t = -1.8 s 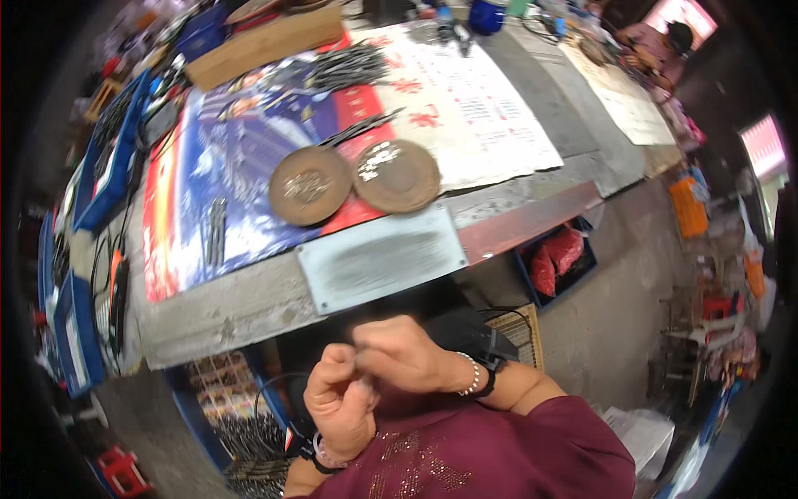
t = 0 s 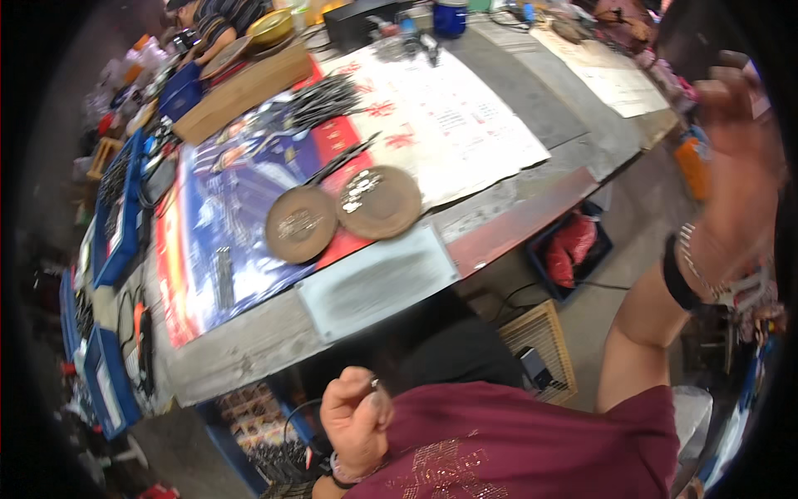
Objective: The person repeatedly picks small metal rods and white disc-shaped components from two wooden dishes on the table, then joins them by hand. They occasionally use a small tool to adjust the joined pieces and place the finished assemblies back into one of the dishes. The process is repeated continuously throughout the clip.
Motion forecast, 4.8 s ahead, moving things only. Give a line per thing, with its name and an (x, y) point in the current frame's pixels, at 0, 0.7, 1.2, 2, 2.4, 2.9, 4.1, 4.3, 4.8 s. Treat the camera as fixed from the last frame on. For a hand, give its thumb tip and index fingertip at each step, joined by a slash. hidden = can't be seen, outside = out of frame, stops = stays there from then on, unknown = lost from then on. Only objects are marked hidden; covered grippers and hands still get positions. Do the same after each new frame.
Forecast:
thin dark metal rod assembly: (375, 384) (433, 331) (434, 331) (381, 332) (336, 333) (316, 336) (383, 338) (375, 286) (397, 260)
left hand: (377, 398)/(361, 388) (429, 348)/(418, 333) (428, 349)/(421, 333) (378, 347)/(369, 330) (338, 346)/(331, 336) (316, 345)/(310, 333) (368, 358)/(375, 340) (371, 297)/(378, 278) (369, 283)/(392, 263)

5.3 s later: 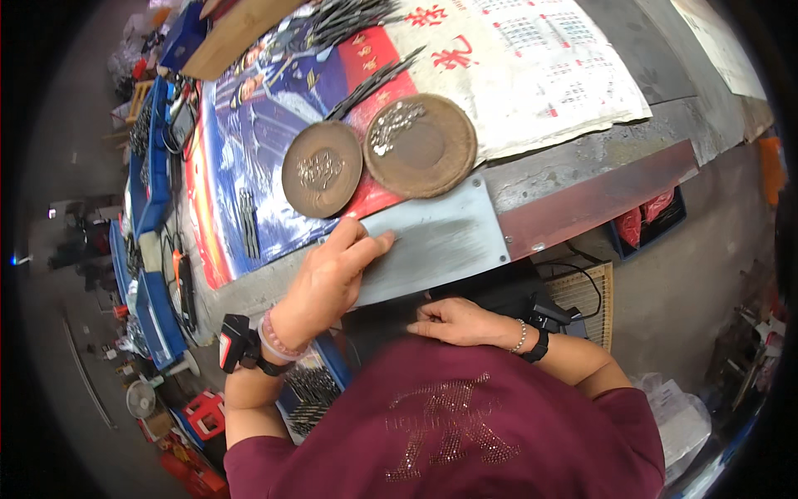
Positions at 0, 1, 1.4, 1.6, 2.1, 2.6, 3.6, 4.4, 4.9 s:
thin dark metal rod assembly: (427, 245) (399, 306) (398, 320) (401, 327) (402, 332) (414, 330) (418, 347) (249, 220) hidden
left hand: (361, 258)/(390, 238) (383, 330)/(392, 288) (385, 345)/(389, 314) (390, 351)/(387, 323) (393, 353)/(384, 329) (408, 343)/(398, 316) (411, 356)/(400, 324) (239, 208)/(235, 202) (363, 94)/(361, 83)
right hand: (411, 329)/(437, 332) (417, 331)/(424, 321) (394, 331)/(404, 326) (388, 332)/(399, 328) (395, 330)/(404, 328) (413, 324)/(412, 322) (414, 331)/(417, 326) (486, 235)/(485, 235) (464, 264)/(467, 254)

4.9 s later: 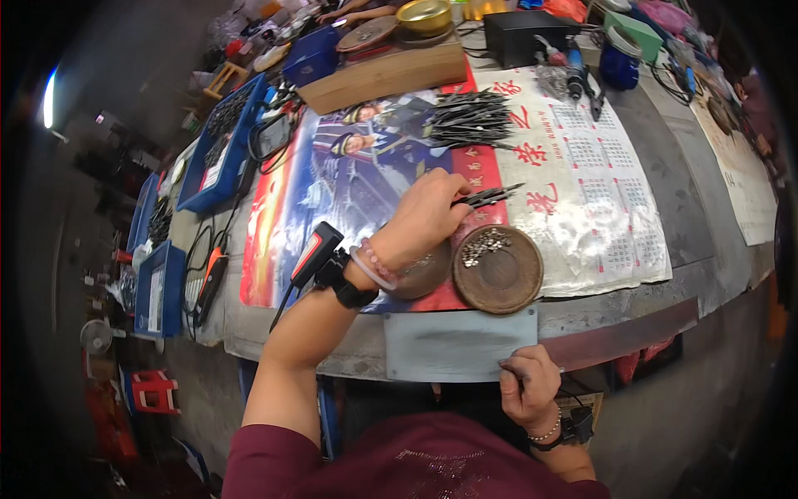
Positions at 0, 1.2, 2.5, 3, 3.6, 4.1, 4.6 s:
thin dark metal rod assembly: (466, 200) (365, 301) (377, 387) (409, 412) (406, 438) (410, 438) (414, 424)
left hand: (462, 204)/(462, 192) (359, 320)/(367, 296) (374, 396)/(383, 379) (398, 417)/(405, 409) (409, 440)/(399, 431) (413, 442)/(401, 434) (415, 429)/(412, 419)
right hand: (500, 369)/(505, 362) (418, 254)/(420, 243) (415, 238)/(414, 226) (395, 377)/(394, 368) (398, 430)/(396, 419) (405, 431)/(404, 425) (419, 462)/(409, 435)

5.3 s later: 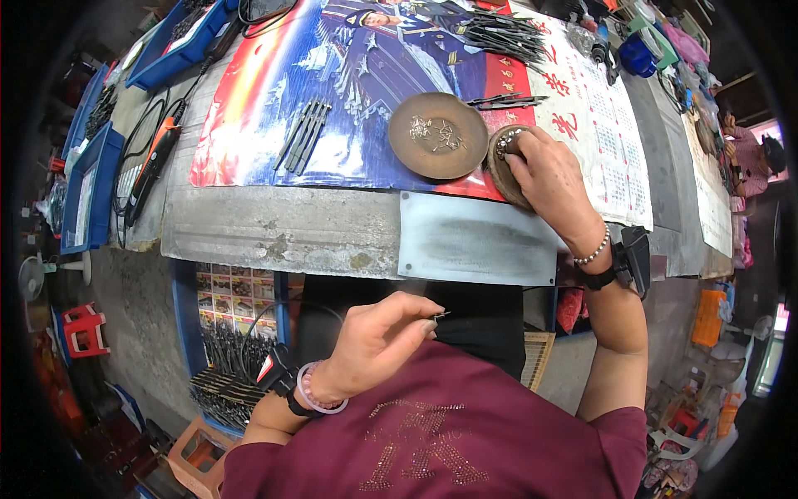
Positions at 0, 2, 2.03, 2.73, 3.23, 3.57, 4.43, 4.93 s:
thin dark metal rod assembly: (438, 316) (473, 308) (477, 307) (474, 321) (471, 331) (459, 331) (476, 246) (504, 242)
left hand: (426, 325)/(435, 311) (458, 327)/(470, 301) (459, 329)/(473, 303) (474, 350)/(491, 329) (458, 353)/(469, 331) (449, 347)/(450, 328) (462, 257)/(482, 238) (469, 250)/(499, 238)
right hand: (515, 157)/(524, 155) (467, 308)/(484, 304) (468, 310)/(485, 305) (501, 323)/(496, 324) (536, 290)/(557, 263) (462, 314)/(517, 259) (555, 236)/(562, 233) (541, 254)/(555, 250)

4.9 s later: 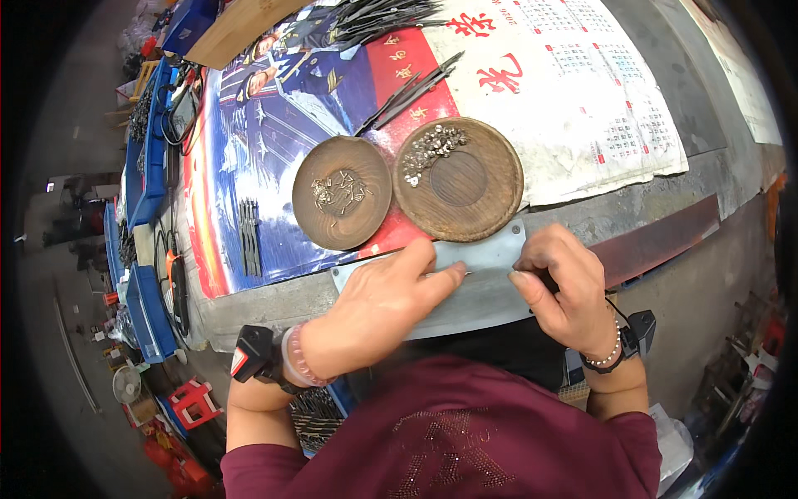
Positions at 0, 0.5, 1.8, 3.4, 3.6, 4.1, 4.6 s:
thin dark metal rod assembly: (466, 272) hidden (410, 381) (426, 354) (432, 384) (429, 386) (439, 383)
left hand: (425, 297)/(458, 270) (435, 308)/(469, 277) (405, 396)/(397, 373) (422, 383)/(423, 351) (429, 401)/(425, 369) (421, 400)/(426, 366) (430, 397)/(428, 365)
right hand: (513, 278)/(530, 268) (523, 274)/(540, 267) (395, 373)/(409, 373) (429, 361)/(436, 354) (429, 380)/(443, 365) (442, 375)/(439, 366) (448, 365)/(445, 353)

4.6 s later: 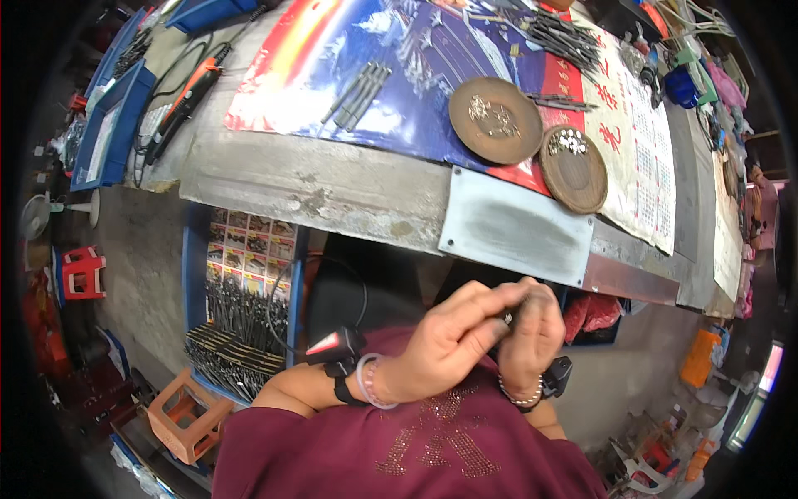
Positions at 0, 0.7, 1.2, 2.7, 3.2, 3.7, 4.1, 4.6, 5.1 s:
thin dark metal rod assembly: (510, 314) (363, 83) hidden (343, 87) stops
thin dark metal rod assembly: hidden hidden hidden (443, 240) (435, 246) (447, 258) (480, 289) stops
left hand: (495, 327)/(521, 287) (362, 95)/(364, 80) (435, 82)/(443, 67) (430, 249)/(436, 231) (427, 257)/(429, 243) (439, 269)/(444, 251) (459, 293)/(471, 279) (450, 305)/(471, 285) (449, 309)/(467, 289)
right hand: (519, 301)/(511, 291) (563, 220)/(563, 213) (625, 138)/(626, 146) (501, 130)/(506, 123) (509, 119)/(520, 113) (511, 116)/(508, 111) (494, 227)/(494, 230) (490, 280)/(490, 286) (480, 283)/(484, 289)

